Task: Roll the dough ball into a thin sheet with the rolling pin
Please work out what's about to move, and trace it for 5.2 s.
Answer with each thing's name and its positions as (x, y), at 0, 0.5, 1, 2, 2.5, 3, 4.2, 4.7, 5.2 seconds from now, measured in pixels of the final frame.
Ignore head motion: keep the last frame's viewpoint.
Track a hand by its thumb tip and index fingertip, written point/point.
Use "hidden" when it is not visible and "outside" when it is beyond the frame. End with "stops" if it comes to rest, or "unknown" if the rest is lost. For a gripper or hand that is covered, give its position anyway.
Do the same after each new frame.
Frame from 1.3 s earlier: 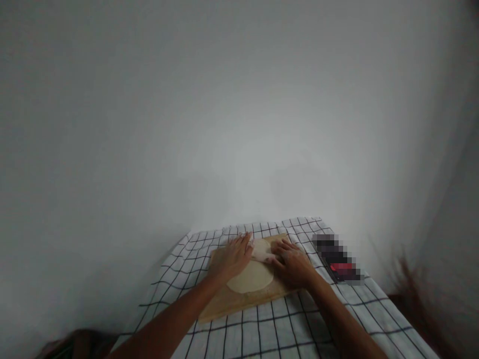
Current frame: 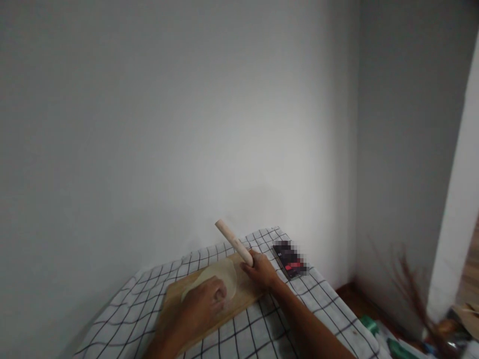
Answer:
wooden rolling pin: (236, 243) (219, 260) (228, 248) (246, 237) (263, 230) (257, 235) (254, 240) stops
flat sheet of pale dough: (211, 284) (209, 286) (208, 285) (208, 273) (191, 259) (211, 303) (209, 290) (211, 288) (212, 286)
left hand: (223, 299)/(225, 299) (218, 287)/(220, 294) (212, 289)/(215, 294) (207, 264)/(212, 268) (191, 230)/(183, 249) (249, 320)/(248, 290) (194, 320)/(204, 306) unknown
right hand: (244, 265)/(244, 260) (228, 286)/(224, 283) (226, 274)/(224, 271) (239, 252)/(234, 257) (251, 241)/(247, 242) (246, 247)/(246, 250) (247, 251)/(250, 254) stops

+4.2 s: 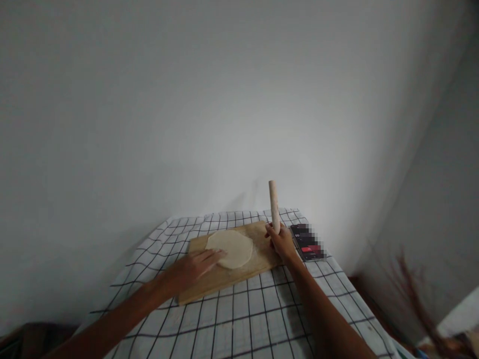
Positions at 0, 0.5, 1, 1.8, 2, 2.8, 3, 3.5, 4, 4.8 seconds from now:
wooden rolling pin: (275, 215) (274, 215) (272, 215) (271, 214) (271, 214) (274, 215) (275, 217) (255, 224) (242, 245) (217, 271)
flat sheet of pale dough: (229, 248) (230, 247) (231, 246) (216, 228) (197, 222) (236, 247) stops
right hand: (268, 225)/(268, 228) (268, 225)/(267, 228) (267, 227)/(266, 229) (266, 227)/(265, 229) (266, 227)/(265, 230) (268, 226)/(267, 229) (268, 226)/(267, 230) (256, 237)/(260, 238) (248, 265)/(252, 268) (244, 297)/(239, 274)

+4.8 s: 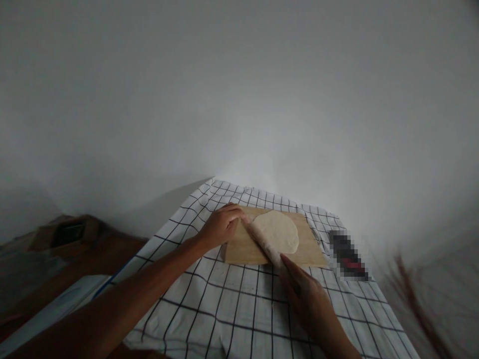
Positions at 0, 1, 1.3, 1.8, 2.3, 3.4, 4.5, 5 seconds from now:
wooden rolling pin: (263, 244) (261, 250) (274, 250) (264, 253) (282, 244) (286, 237) (287, 237) (288, 250)
left hand: (235, 218)/(248, 224) (266, 225)/(271, 220) (281, 219)/(283, 215) (263, 230)/(271, 223) (284, 216)/(288, 207) (277, 223)/(277, 213) (273, 221)/(276, 212) (273, 236)/(280, 229)
right hand: (286, 279)/(281, 256) (284, 288)/(274, 257) (290, 272)/(285, 257) (280, 284)/(275, 257) (296, 273)/(291, 255) (315, 232)/(313, 235) (310, 231)/(305, 229) (312, 262)/(311, 247)

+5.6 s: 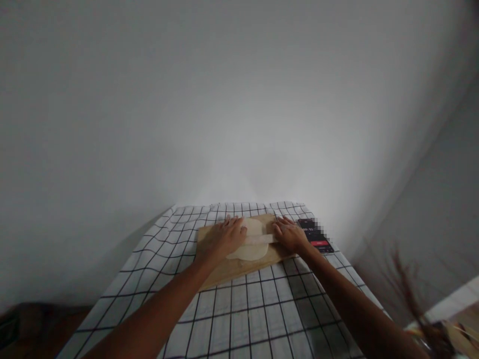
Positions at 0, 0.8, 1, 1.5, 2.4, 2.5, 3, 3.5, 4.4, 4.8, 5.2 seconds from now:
wooden rolling pin: (258, 239) (254, 236) (252, 232) (260, 246) (256, 233) (256, 234) (255, 247) (262, 230) (259, 246) (263, 235) (266, 227)
left hand: (242, 228)/(244, 220) (241, 224)/(242, 218) (241, 217)/(240, 215) (246, 244)/(249, 231) (241, 226)/(246, 220) (241, 232)/(246, 227) (246, 257)/(246, 238) (249, 218)/(253, 213) (246, 267)/(250, 245) (252, 222)/(252, 214) unknown
right hand: (275, 227)/(273, 227) (269, 220)/(267, 217) (266, 217)/(265, 216) (277, 245)/(276, 230) (269, 223)/(269, 222) (270, 226)/(272, 227) (270, 242)/(275, 240) (280, 224)/(275, 224) (278, 230)/(274, 230) (275, 232)/(273, 231) (276, 230)/(274, 227)

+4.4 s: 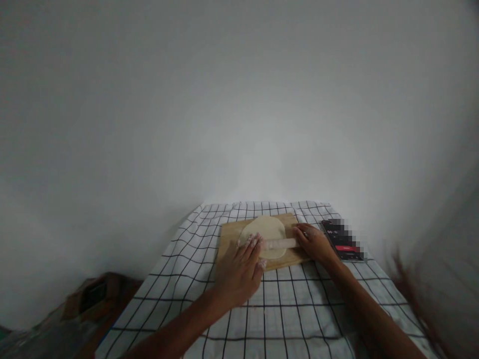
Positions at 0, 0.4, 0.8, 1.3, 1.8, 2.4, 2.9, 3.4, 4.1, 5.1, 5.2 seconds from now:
wooden rolling pin: (275, 244) (280, 234) (283, 226) (279, 236) (282, 237) (286, 228) (272, 238) (272, 234) (279, 231) (276, 232) (280, 229)
left hand: (262, 264)/(266, 243) (269, 220)/(271, 212) unknown
right hand: (296, 229)/(293, 230) (292, 232)/(291, 231) (294, 229)/(293, 227) (290, 240)/(289, 232) (289, 254)/(285, 231) (295, 236)/(290, 226) (287, 256)/(281, 235) (289, 245)/(284, 236) (291, 245)/(285, 230) (291, 243)/(286, 231) (293, 241)/(289, 229)

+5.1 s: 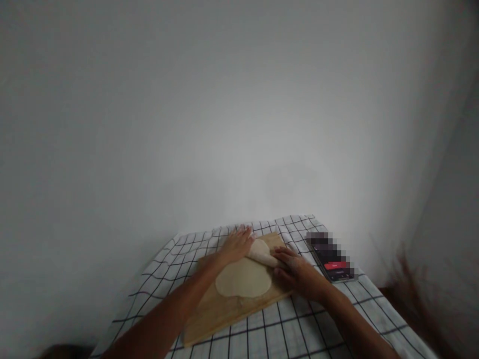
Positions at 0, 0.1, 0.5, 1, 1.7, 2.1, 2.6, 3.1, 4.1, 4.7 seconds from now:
wooden rolling pin: (263, 258) (267, 254) (260, 265) (266, 239) (279, 223) (283, 221) (281, 223) (284, 224) hidden (287, 231)
left hand: (251, 243)/(256, 237) (256, 238)/(261, 232) (242, 268)/(246, 248) (226, 272)/(231, 267) (248, 242)/(248, 240) (250, 245)/(249, 240) (251, 224)/(251, 221) (263, 280)/(266, 260) (253, 292)/(252, 294) (254, 278)/(260, 259)
right hand: (278, 272)/(272, 257) (281, 268)/(275, 254) (273, 276)/(271, 263) (284, 256)/(283, 251) (294, 242)/(292, 235) stops

